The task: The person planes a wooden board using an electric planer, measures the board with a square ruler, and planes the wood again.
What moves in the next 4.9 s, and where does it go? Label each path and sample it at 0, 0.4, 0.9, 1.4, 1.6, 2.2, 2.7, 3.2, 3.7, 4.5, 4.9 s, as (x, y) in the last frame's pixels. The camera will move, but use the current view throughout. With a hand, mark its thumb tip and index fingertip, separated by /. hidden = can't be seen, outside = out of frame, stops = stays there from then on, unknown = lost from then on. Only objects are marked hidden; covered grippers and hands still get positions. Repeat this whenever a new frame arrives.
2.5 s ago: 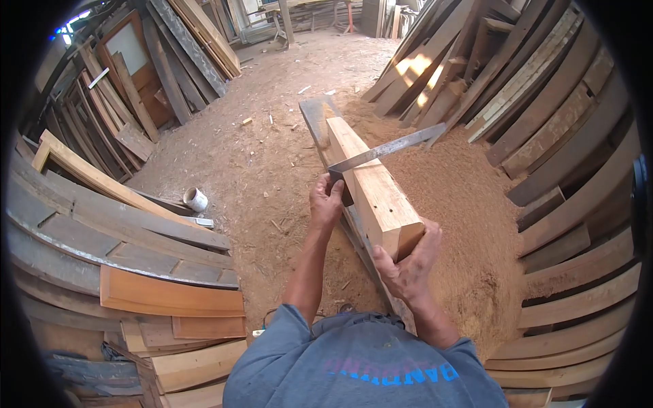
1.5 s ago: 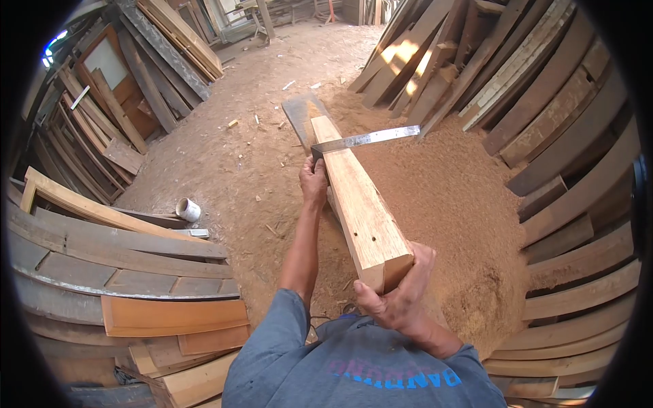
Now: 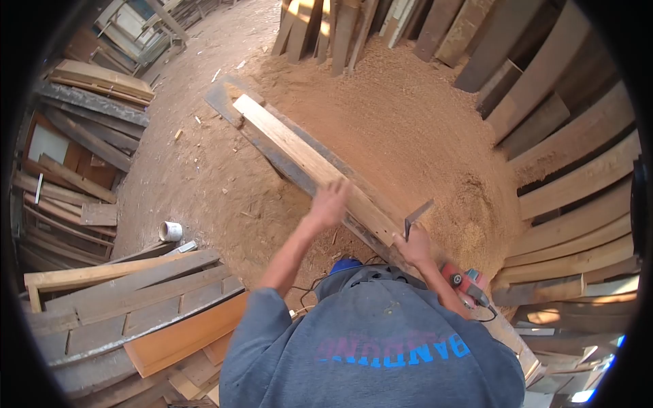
light wooden board: (314, 165) (325, 168) (351, 194) (336, 196) (333, 197) (336, 212) (341, 241) (340, 235) (331, 229) (334, 233) (327, 199)
metal square ruler: (415, 215) (408, 216) (483, 180) (461, 179) (455, 177) (436, 190) (328, 272) (324, 267) (407, 199) (417, 267) (415, 241)
left hand: (338, 202)/(350, 180) (347, 188)/(354, 174) (364, 194)/(349, 178) (304, 262)/(304, 266) (329, 284)/(330, 275) (393, 273)/(375, 256) (374, 299)/(379, 271) (372, 292)/(378, 264) (315, 294)/(348, 246) (337, 290)/(362, 246) (384, 261)/(362, 238)
right hand: (393, 238)/(405, 233) (401, 241)/(408, 220) (475, 199)/(476, 207) (455, 193)/(457, 203) (453, 194)/(454, 200) (459, 210)/(457, 203) (375, 242)/(366, 240) (375, 236)/(368, 232) (405, 239)/(403, 230) (415, 254)/(412, 251) (392, 280)/(400, 238)

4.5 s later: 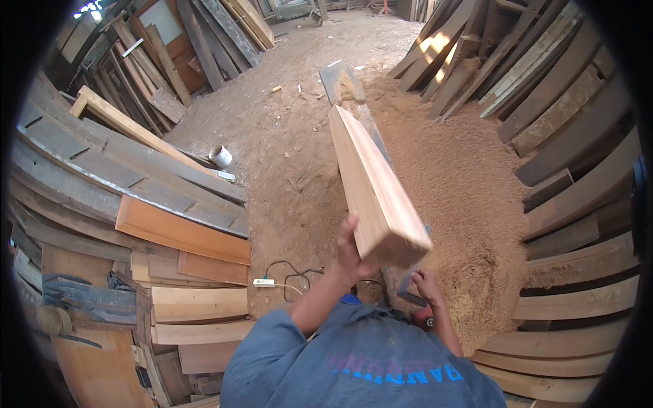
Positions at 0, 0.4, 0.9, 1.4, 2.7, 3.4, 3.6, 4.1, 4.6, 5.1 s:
light wooden board: (370, 184) (373, 180) (372, 165) (376, 164) (369, 158) stops
metal square ruler: (407, 280) (420, 244) (415, 259) (402, 225) stops
red electric planer: (423, 319) (423, 319) (423, 319) (433, 333) (391, 253) (358, 139) (354, 129) (380, 203) (384, 212) (375, 181)
left hand: (350, 215)/(383, 207) (386, 255)/(379, 234) (399, 237)/(379, 208) (398, 225)/(380, 197) (387, 317)/(387, 315) (366, 265)/(368, 264) (348, 251)/(348, 249) (353, 292)/(353, 289) (353, 297)/(354, 293) (351, 286)/(349, 283)
right hand: (411, 275)/(410, 273) (382, 275)/(408, 245) (414, 266)/(421, 260) (429, 352)/(435, 345) (391, 261)/(390, 266) (359, 131)/(362, 145) (354, 115)/(354, 124) (380, 199)/(380, 206) (382, 208)/(384, 206) (376, 175)/(375, 184)

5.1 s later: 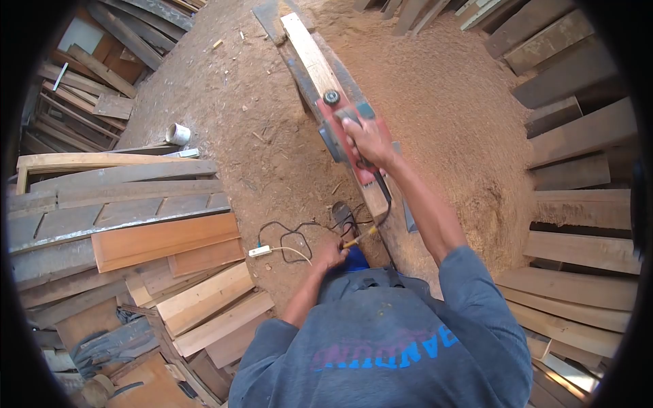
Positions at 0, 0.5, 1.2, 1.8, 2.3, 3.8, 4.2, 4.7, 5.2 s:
light wooden board: (328, 84) (328, 84) (321, 92) (307, 70) (328, 94) (328, 94) (328, 94) (299, 57) (296, 52)
red electric planer: (347, 131) (386, 226) (300, 58) (289, 36) (353, 137) (380, 213) (333, 112) (286, 29) (285, 28)
left hand: (347, 252)/(344, 247) (354, 270)/(353, 265) (358, 187)/(341, 173) (365, 183)/(349, 167) (375, 244)/(371, 229) (361, 272)/(360, 261) (339, 188)/(346, 195) (350, 143)/(338, 140) (350, 141)/(336, 137)
right hand: (347, 124)/(347, 135) (391, 247)/(392, 233) (293, 43)/(297, 57) (282, 17)/(285, 27) (353, 140)/(354, 138) (382, 230)/(385, 232) (328, 107)/(333, 119) (278, 13)/(284, 26) (276, 12)/(281, 23)

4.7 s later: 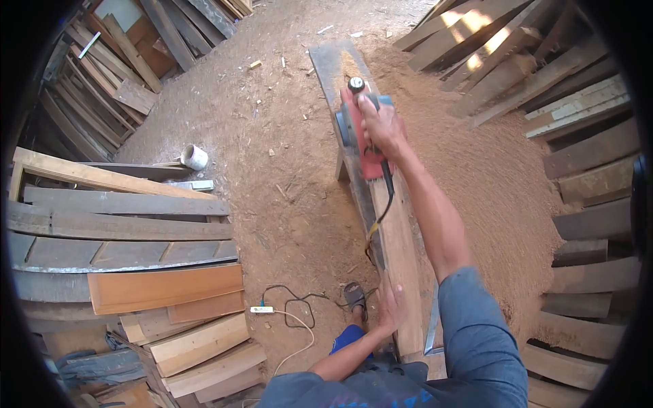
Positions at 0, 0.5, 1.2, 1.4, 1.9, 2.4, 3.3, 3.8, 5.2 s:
light wooden board: (391, 216) (396, 226) (410, 332) (410, 332) (410, 332) (375, 187) (404, 259) (404, 259) (398, 247)
red electric planer: (366, 128) (364, 123) (411, 353) (412, 373) (390, 232) (347, 90) (422, 366) (415, 263) (390, 178)
left hand: (400, 287)/(385, 272) (401, 286)/(385, 271) (387, 375)/(384, 363) (390, 378)/(393, 367) (382, 335)/(379, 318) (403, 317)/(389, 292) (384, 378)/(384, 362) (393, 362)/(392, 355) (389, 317)/(372, 296)
right hand: (361, 98)/(362, 119) (359, 94)/(359, 111) (411, 363)/(409, 361) (409, 390)/(410, 383) (389, 222)/(388, 232) (336, 61)/(344, 76) (422, 379)/(421, 373) (422, 251)/(411, 255) (388, 156)/(385, 171)

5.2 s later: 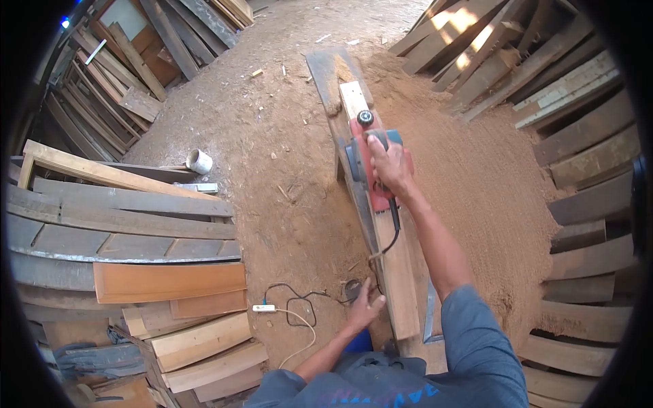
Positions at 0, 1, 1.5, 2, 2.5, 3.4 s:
light wooden board: (388, 224) (388, 228) (385, 208) (385, 208) (388, 222) (383, 200)
red electric planer: (374, 158) (378, 162) (414, 346) (406, 280) (372, 154) (436, 212)
left hand: (385, 299)/(368, 281) (397, 319)/(390, 293) (385, 367)/(382, 355) (395, 370)/(403, 359) (381, 285)/(373, 273) (392, 274)/(380, 259)
right hand: (371, 138)/(370, 153) (373, 142)/(371, 154) (413, 361)/(417, 346) (404, 286)/(406, 279) (367, 133)/(368, 147) (449, 200)/(440, 206)

